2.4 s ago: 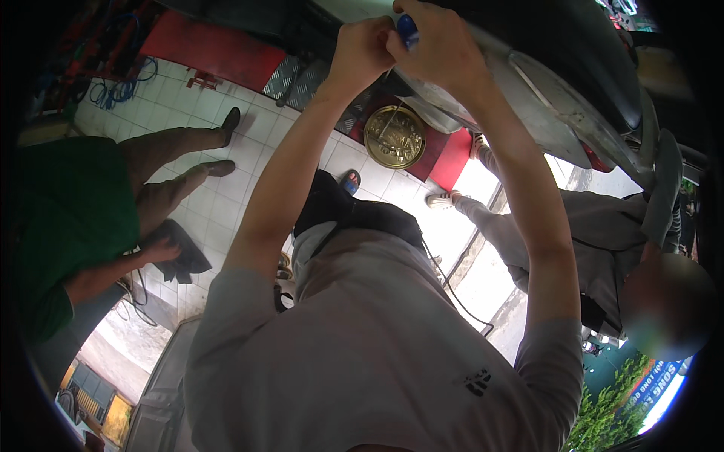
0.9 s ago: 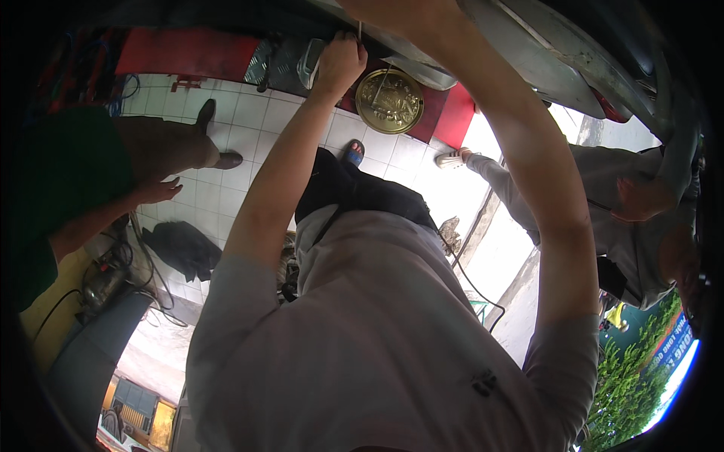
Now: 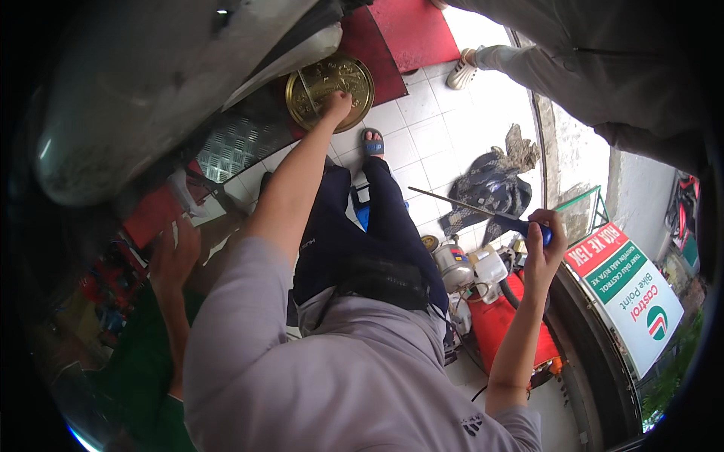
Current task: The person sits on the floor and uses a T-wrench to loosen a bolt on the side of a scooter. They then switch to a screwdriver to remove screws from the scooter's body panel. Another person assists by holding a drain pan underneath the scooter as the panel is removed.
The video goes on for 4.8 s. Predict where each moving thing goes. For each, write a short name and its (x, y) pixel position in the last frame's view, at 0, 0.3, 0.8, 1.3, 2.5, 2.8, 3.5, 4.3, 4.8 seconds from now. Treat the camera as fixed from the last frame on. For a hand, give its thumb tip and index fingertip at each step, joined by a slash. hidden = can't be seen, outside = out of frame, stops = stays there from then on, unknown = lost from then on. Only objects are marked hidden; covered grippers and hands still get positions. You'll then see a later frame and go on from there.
blue-handled screwdriver: (498, 218) (466, 231) (455, 189) (326, 209) (351, 167) (324, 146) (346, 143) (367, 141) (372, 143)
left hand: (347, 93)/(344, 99) (338, 85)/(342, 97) (289, 153)/(298, 157) (273, 269)/(278, 261) (224, 172)/(221, 155) (224, 171)/(227, 156) (237, 153)/(237, 146) (253, 157)/(249, 146) (246, 160)/(250, 153)
right hand: (533, 221)/(532, 220) (502, 231)/(500, 233) (514, 173)/(507, 176) (383, 173)/(378, 176) (292, 141)/(307, 145) (274, 157)/(283, 148) (295, 145)/(306, 142) (318, 137)/(323, 138) (320, 136)/(328, 137)

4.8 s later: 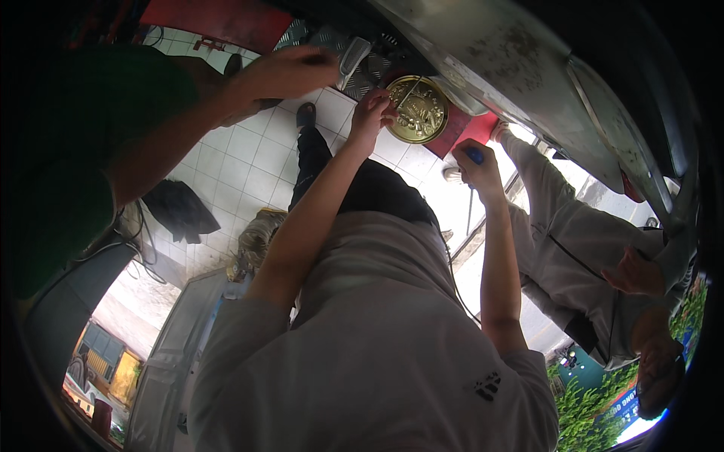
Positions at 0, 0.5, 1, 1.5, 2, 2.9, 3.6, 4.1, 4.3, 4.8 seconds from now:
blue-handled screwdriver: (472, 183) (473, 186) (473, 203) (469, 237) (470, 233) (424, 185) (412, 150) (426, 163) (430, 161) (378, 117)
small black plastic cover: hidden (381, 45) (386, 101) (411, 116) (416, 107) stops
left hand: (389, 96)/(391, 95) (389, 43)/(394, 61) (376, 98)/(375, 108) (405, 114)/(397, 118) (407, 114)/(402, 114) (275, 120)/(279, 120) (283, 109)/(290, 109) (287, 111)/(294, 112) (287, 113)/(294, 113) (258, 84)/(261, 83)
right hand: (455, 152)/(456, 156) (457, 157)/(457, 161) (464, 175)/(463, 179) (461, 220)/(459, 222) (458, 214)/(459, 217) (411, 144)/(410, 154) (394, 113)/(395, 120) (413, 124)/(411, 135) (416, 123)/(414, 134) (349, 86)/(354, 95)

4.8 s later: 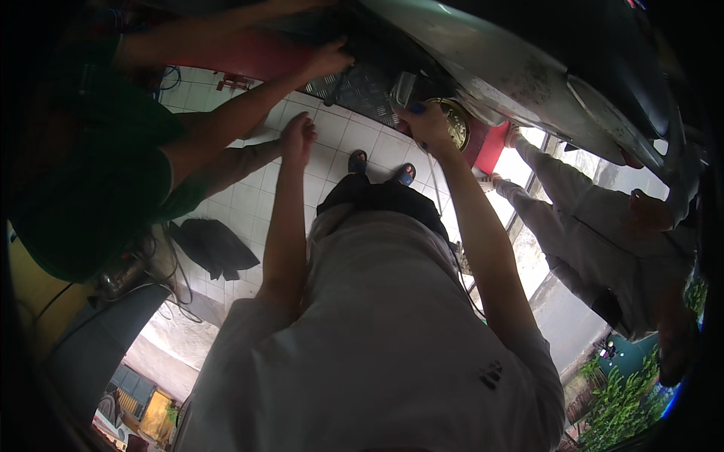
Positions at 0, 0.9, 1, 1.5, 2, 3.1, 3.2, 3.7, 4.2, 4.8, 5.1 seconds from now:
blue-handled screwdriver: (425, 138) (448, 148) (463, 154) (463, 120) (456, 133) (479, 217) (480, 220) (503, 221) (507, 223) (499, 232) (504, 235)
long black plastic body panel: hidden (368, 54) (368, 54) (368, 54) (357, 81) (415, 163) (419, 164) (438, 182) (428, 190) (440, 195) (454, 191)
left hand: (304, 118)/(306, 117) (349, 134)/(352, 134) (361, 133)/(366, 133) (356, 78)/(358, 77) (340, 84)/(348, 82) (402, 167)/(399, 174) (407, 170)/(403, 176) (426, 179)/(421, 188) (429, 195)/(425, 191) (427, 196)/(426, 197) (438, 191)/(434, 194)
right hand: (398, 114)/(402, 121) (432, 146)/(434, 151) (448, 149)/(449, 155) (448, 114)/(460, 99) (433, 117)/(433, 109) (471, 213)/(473, 207) (473, 216)/(476, 210) (494, 219)/(497, 214) (497, 221)/(499, 220) (490, 230)/(493, 227) (495, 233)/(498, 228)

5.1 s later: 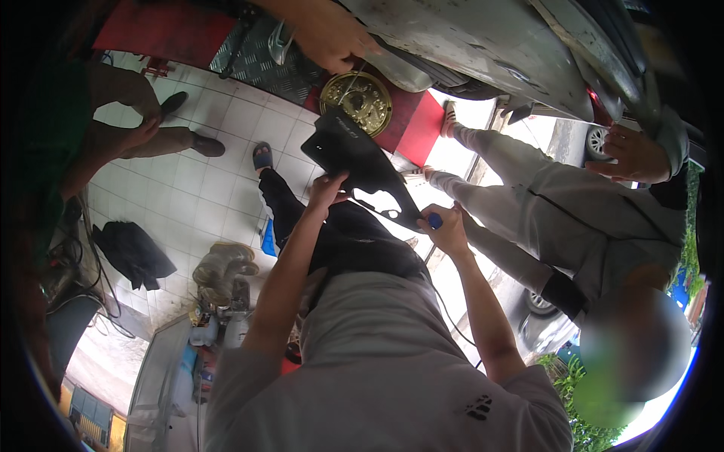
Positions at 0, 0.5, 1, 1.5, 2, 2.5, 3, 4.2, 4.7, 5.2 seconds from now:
blue-handled screwdriver: (434, 221) (439, 224) (324, 148) (302, 115) (309, 98) (281, 147) (338, 176) (368, 197) (371, 185) (359, 184)
long black plastic body panel: (358, 162) (384, 161) (273, 85) (265, 70) (265, 60) stops
left hand: (347, 172)/(343, 177) (366, 166)/(347, 157) (270, 140)/(262, 136) (242, 172)/(243, 171) (244, 166)/(246, 165) (265, 155)/(278, 158) (275, 162)/(285, 162) (289, 188)/(292, 188) (309, 161)/(312, 163) (369, 76)/(379, 66)
right hand: (422, 220)/(425, 213) (424, 223)/(427, 221) (309, 146)/(315, 148) (287, 102)/(297, 97) (291, 94)/(293, 90) (283, 147)/(286, 144) (358, 184)/(354, 180) (368, 225)/(361, 222) (369, 209)/(364, 209) (351, 198)/(351, 203)

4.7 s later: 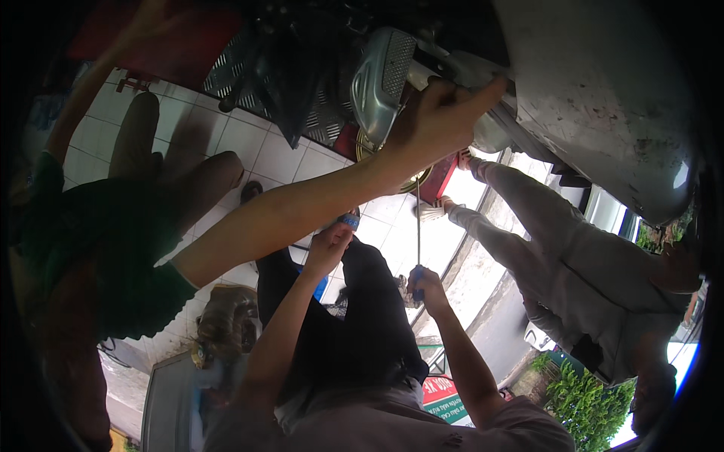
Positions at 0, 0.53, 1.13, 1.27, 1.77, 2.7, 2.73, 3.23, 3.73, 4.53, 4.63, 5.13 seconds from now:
blue-handled screwdriver: (419, 254) (394, 241) (394, 233) (387, 226) (391, 221) (409, 251) (409, 251) (409, 231) (468, 220) (488, 193) stops
left hand: (349, 228)/(349, 228) (451, 140)/(467, 129) (535, 172)/(558, 180) (541, 166)/(559, 161) (334, 213)/(323, 214) (316, 408)/(333, 400) (321, 388)/(337, 376) (317, 300)/(323, 286) (381, 368)/(414, 365) (508, 176)/(509, 170) stops
right hand: (418, 283)/(411, 282) (385, 256)/(385, 262) (372, 246)/(371, 252) (367, 240)/(368, 244) (370, 237)/(367, 240) (394, 268)/(388, 260) (393, 268)/(387, 260) (388, 253)/(386, 245) (447, 240)/(463, 231) (467, 215)/(484, 207) stops

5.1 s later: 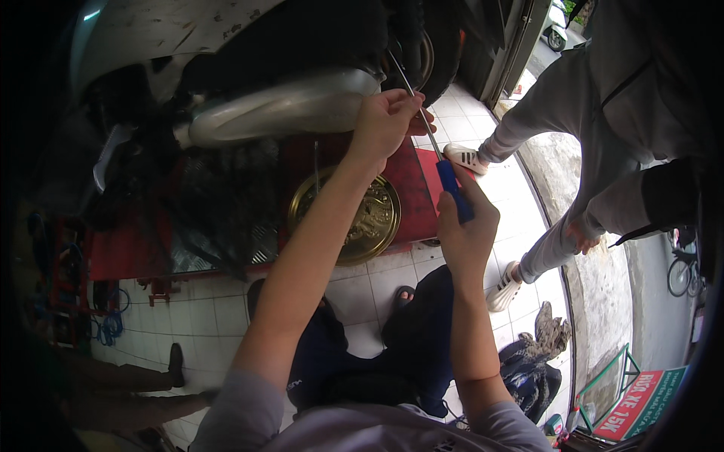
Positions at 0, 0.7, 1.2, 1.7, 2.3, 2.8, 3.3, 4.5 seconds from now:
blue-handled screwdriver: (434, 145) (438, 131) (458, 122) (447, 114) (439, 130) (441, 137) (440, 127) (448, 123)
left hand: (421, 96)/(426, 99) (414, 80)/(420, 85) (431, 76)/(441, 84) (424, 73)/(432, 71) (471, 125)/(468, 146) (468, 117)/(468, 139) (466, 111)/(466, 139) (461, 115)/(476, 135)
right hand: (445, 198)/(452, 171) (450, 182)/(452, 138) (465, 167)/(457, 139) (459, 153)/(472, 120) (451, 179)/(454, 167) (446, 169)/(472, 157) (453, 165)/(465, 162) (462, 162)/(481, 148)

